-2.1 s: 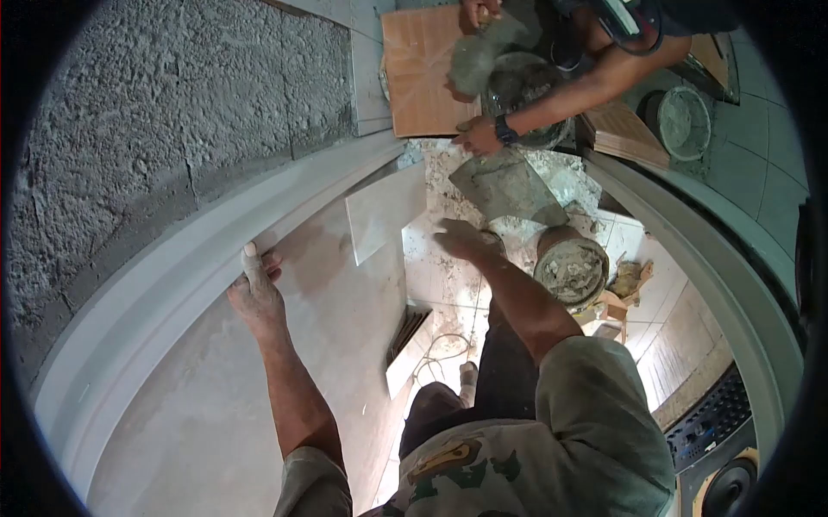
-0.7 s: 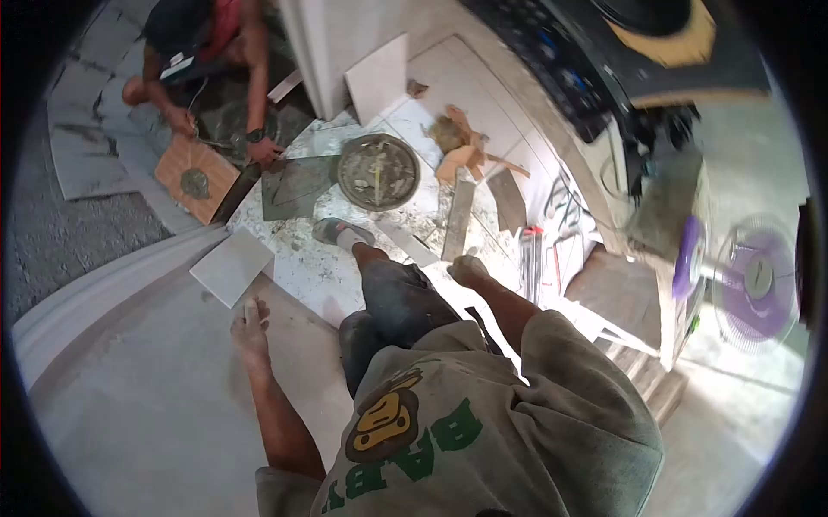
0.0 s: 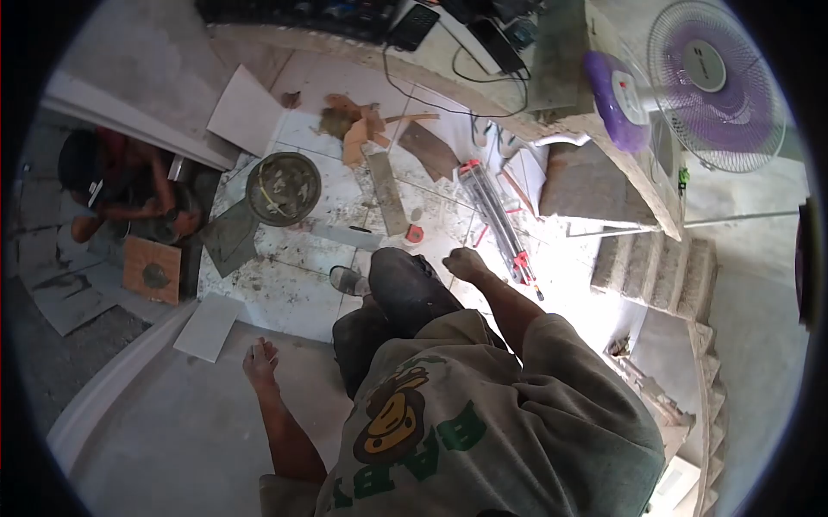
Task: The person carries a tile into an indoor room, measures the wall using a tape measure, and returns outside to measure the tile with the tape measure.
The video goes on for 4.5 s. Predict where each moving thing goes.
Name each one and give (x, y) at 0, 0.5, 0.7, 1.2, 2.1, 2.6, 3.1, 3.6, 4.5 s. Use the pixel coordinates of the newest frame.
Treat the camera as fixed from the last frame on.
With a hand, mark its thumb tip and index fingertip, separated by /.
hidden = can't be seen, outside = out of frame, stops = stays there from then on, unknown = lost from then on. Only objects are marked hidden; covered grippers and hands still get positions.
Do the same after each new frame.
left hand: (257, 340)/(264, 340) (296, 314)/(299, 315) (343, 324)/(342, 325) (413, 329)/(408, 328) (244, 362)/(238, 366) (224, 354)/(216, 357) (225, 352)/(223, 357) (246, 344)/(246, 344) (413, 377)/(412, 382)
right hand: (445, 262)/(452, 265) (482, 261)/(486, 263) (507, 248)/(508, 251) (538, 239)/(546, 240) (400, 254)/(408, 257) (383, 257)/(393, 259) (379, 255)/(389, 257) (381, 266)/(389, 267) (486, 230)/(491, 231)

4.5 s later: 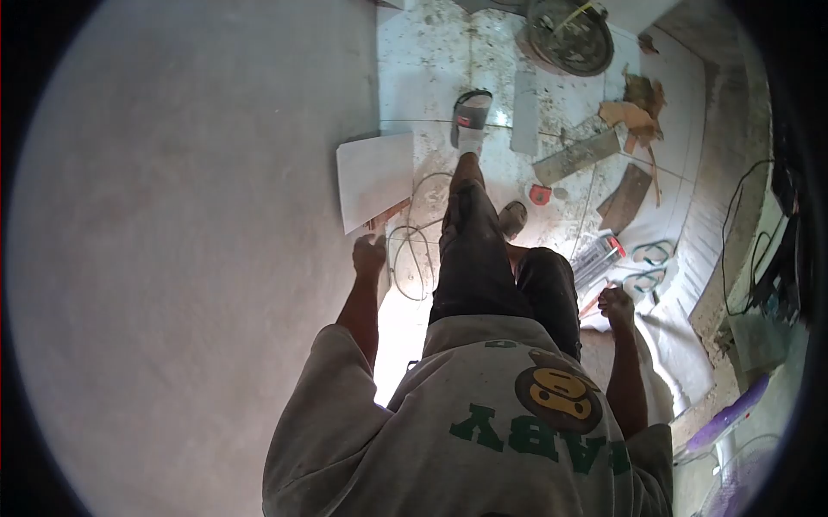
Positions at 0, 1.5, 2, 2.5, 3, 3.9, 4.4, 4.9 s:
large white ceramic tile: (375, 180) (428, 170) (456, 263) (487, 358) (468, 384) (472, 341) (468, 291) (456, 302)
red tape measure: (541, 195) (541, 195) (541, 195) (541, 195) (541, 195) (541, 195) (540, 191) (542, 289)
left hand: (382, 236)/(371, 236) (388, 191)/(381, 190) (378, 440)/(369, 389) (390, 386)/(398, 377) (411, 399)/(414, 403) (458, 374)/(461, 361) (457, 309)/(454, 304) (450, 330)/(445, 320)
right hand: (605, 291)/(602, 296) (597, 227)/(598, 228) (647, 235)/(642, 213) (542, 394)/(530, 369) (491, 412)/(491, 402) (558, 315)/(562, 316) (534, 203)/(535, 185) (535, 299)/(550, 284)

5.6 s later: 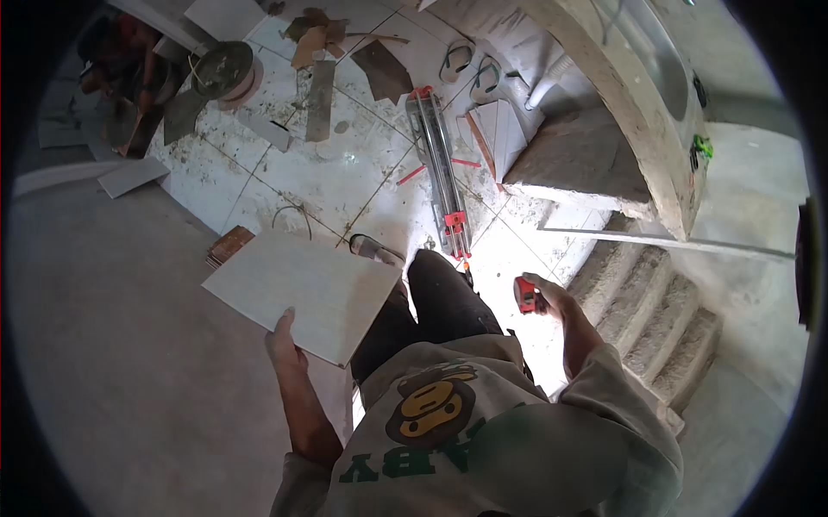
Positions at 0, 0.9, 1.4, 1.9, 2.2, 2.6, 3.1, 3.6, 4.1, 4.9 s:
large white ceramic tile: (304, 292) (484, 442) (454, 491) (439, 494) (435, 485) (459, 402) (457, 383) (455, 365) (461, 401) (460, 448)
red tape measure: (525, 295) (567, 356) (493, 408) (466, 479) (512, 414) (512, 234) (505, 223) (498, 211) (514, 302) (510, 341)
narrow white tile strip: hidden hidden hidden hidden hidden hidden hidden (500, 162) (491, 271) (499, 317)
left hand: (292, 310)/(290, 304) (470, 462)/(463, 448) (463, 495)/(463, 485) (440, 505)/(439, 499) (438, 495)/(435, 488) (463, 422)/(460, 420) unknown
right hand: (524, 277)/(523, 292) (572, 353)/(562, 351) (485, 419)/(486, 410) (460, 483)/(455, 481) (505, 412)/(504, 409) (505, 221)/(507, 223) unknown

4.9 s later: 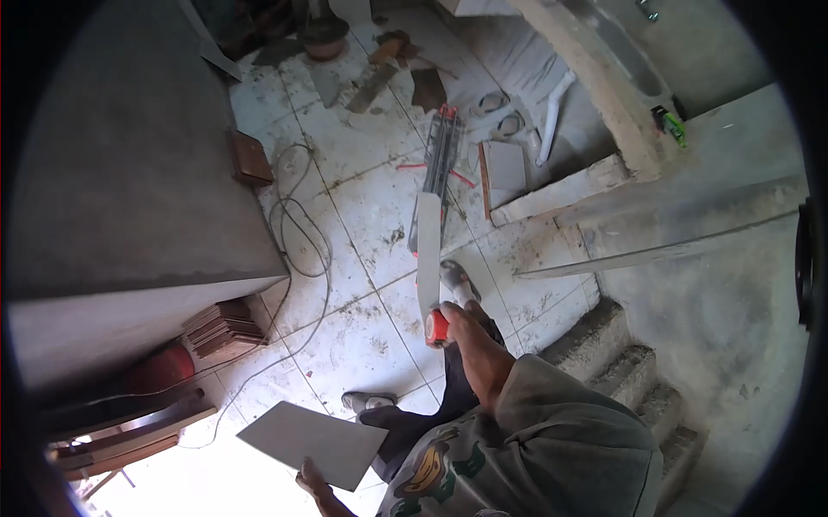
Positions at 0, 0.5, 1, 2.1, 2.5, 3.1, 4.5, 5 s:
large white ceramic tile: (313, 443) (365, 364) (368, 335) (382, 335) (375, 337) (383, 358) outside outside
red tape measure: (436, 327) (486, 197) (502, 191) (478, 229) (470, 230) (486, 215) (299, 388) (173, 467)
narrow white tile strip: (428, 252) (494, 160) (504, 154) (501, 162) (501, 162) (501, 162) hidden hidden
narrow brown tile strip: (485, 180) (485, 180) (485, 180) (471, 199) (467, 203) (483, 184) hidden hidden
left hand: (305, 458)/(313, 460) (366, 374)/(365, 383) (365, 345)/(360, 351) (376, 346)/(376, 352) (371, 351)/(374, 357) (378, 370)/(377, 379) outside outside
right hand: (437, 300)/(434, 309) (488, 184)/(482, 192) (500, 177)/(502, 183) (469, 220)/(470, 226) (465, 218)/(461, 223) (479, 204)/(481, 209) (288, 399)/(295, 387) (178, 476)/(178, 469)

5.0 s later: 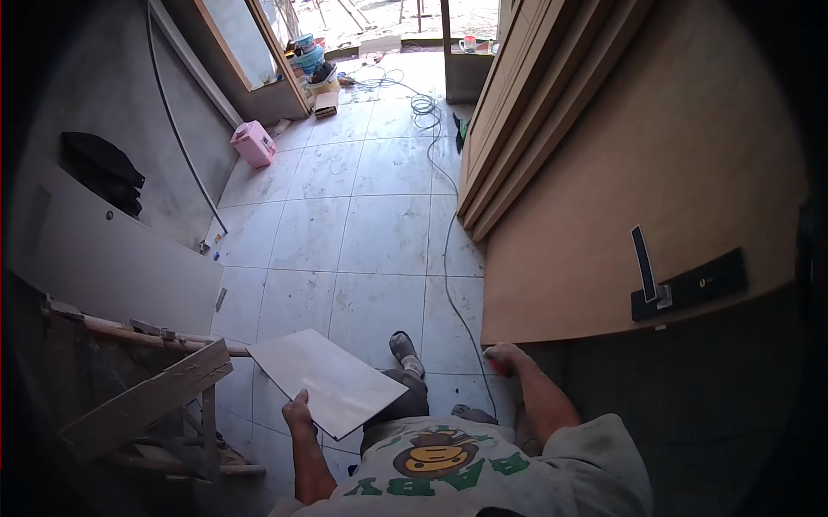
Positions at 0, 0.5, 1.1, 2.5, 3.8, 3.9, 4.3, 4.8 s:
large white ceramic tile: (325, 379) (319, 181) (334, 75) outside (423, 26) (425, 26) (424, 26) (417, 14)
red tape measure: (499, 363) (482, 256) (419, 73) hidden (460, 39) stops
left hand: (304, 389)/(308, 392) (302, 185)/(304, 192) (322, 75)/(323, 80) outside (423, 20)/(422, 23) (424, 20)/(424, 23) (425, 21)/(426, 23) (419, 11)/(420, 13)
right hand: (488, 365)/(491, 359) (461, 227)/(469, 238) (410, 63)/(412, 66) (460, 18)/(462, 22) (454, 35)/(456, 33) (449, 34)/(452, 32) (431, 34)/(432, 36) (428, 21)/(429, 22)

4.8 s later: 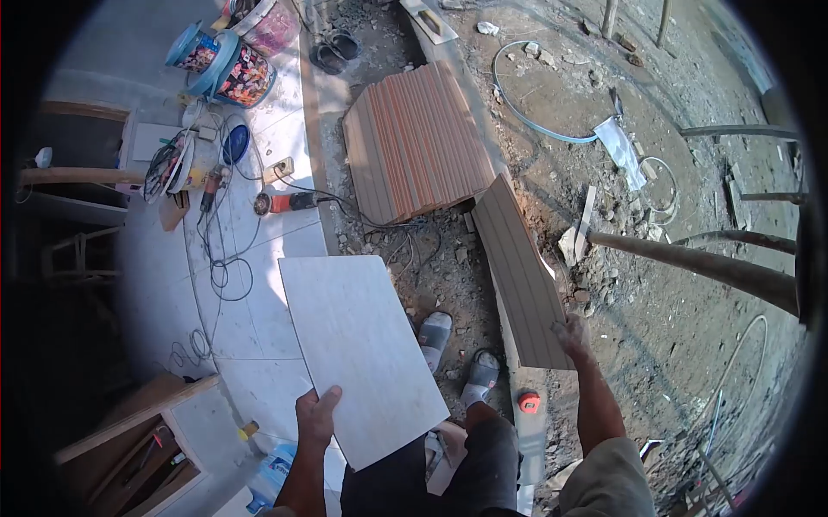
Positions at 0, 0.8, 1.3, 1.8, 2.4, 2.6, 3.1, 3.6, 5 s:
large white ceramic tile: (361, 354) (294, 281) (307, 278) (324, 263) (454, 318) (510, 321) (517, 295) (516, 293) (523, 312)
broken tile with striped back: (524, 278) (392, 125) (406, 137) (406, 137) (409, 144) stops
left hand: (335, 388)/(342, 385) (277, 303)/(283, 310) (287, 296)/(293, 302) (306, 286)/(313, 292) (426, 347)/(431, 344) (482, 345)/(483, 341) (494, 320)/(489, 323) (491, 311)/(489, 313) (481, 272)/(472, 270)
right hand: (553, 327)/(559, 324) (411, 142)/(425, 152) (434, 150)/(445, 156) (453, 169)/(464, 170) (506, 312)/(500, 322) (552, 322)/(547, 329) (556, 299)/(551, 302) (553, 291)/(550, 293) (563, 346)/(554, 342)

